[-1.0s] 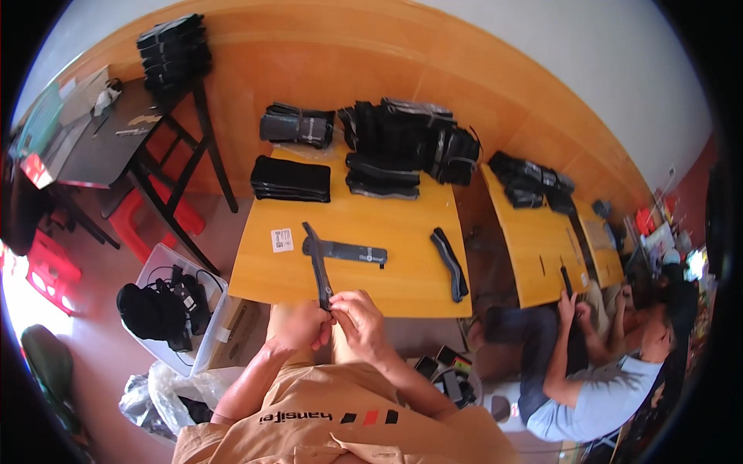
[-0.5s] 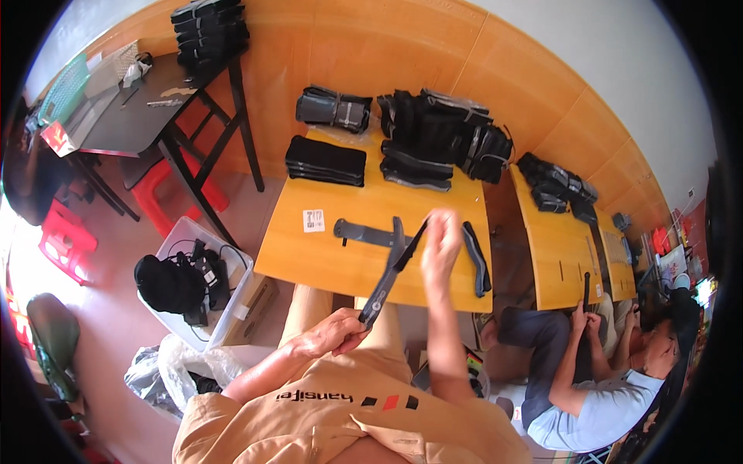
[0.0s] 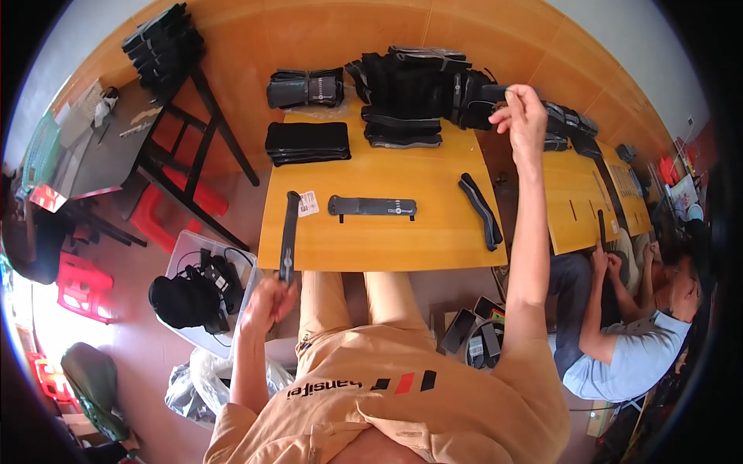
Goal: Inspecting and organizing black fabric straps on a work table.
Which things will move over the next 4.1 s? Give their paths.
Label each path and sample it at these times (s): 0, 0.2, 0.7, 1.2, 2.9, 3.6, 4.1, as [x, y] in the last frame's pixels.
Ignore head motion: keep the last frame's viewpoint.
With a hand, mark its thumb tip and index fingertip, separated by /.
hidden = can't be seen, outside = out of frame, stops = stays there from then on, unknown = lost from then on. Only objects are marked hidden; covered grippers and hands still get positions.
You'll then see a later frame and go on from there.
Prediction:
black fabric strap with white logo: [478, 95] [493, 127] [408, 236] [389, 242] [375, 216] stops
narrow bunch of black fabric straps: [289, 237] [293, 225] [300, 216] stops
left hand: [281, 281]/[290, 294] [294, 255]/[302, 267] [346, 211]/[360, 207] [389, 246]/[387, 255] [335, 214]/[330, 215] stops
right hand: [510, 90]/[504, 93] [532, 119]/[527, 118] [433, 218]/[430, 218] [425, 231]/[418, 224] [415, 214]/[416, 215] stops

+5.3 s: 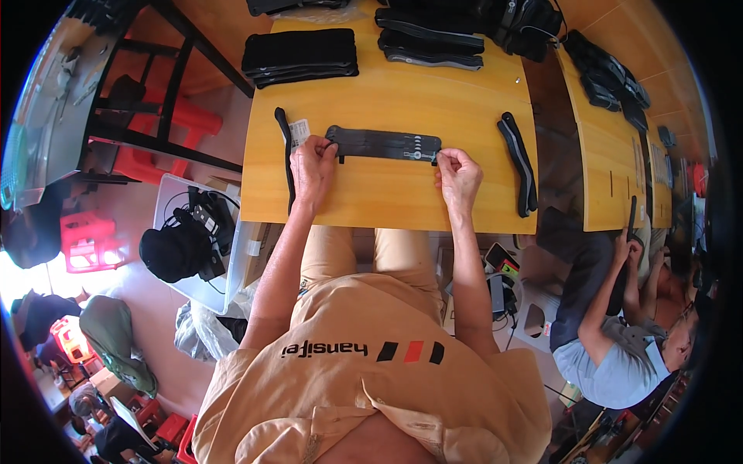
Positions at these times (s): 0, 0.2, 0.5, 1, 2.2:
left hand: [333, 147]/[327, 147] [332, 146]/[326, 147] [332, 146]/[326, 148] [333, 144]/[326, 145] [367, 150]/[347, 123]

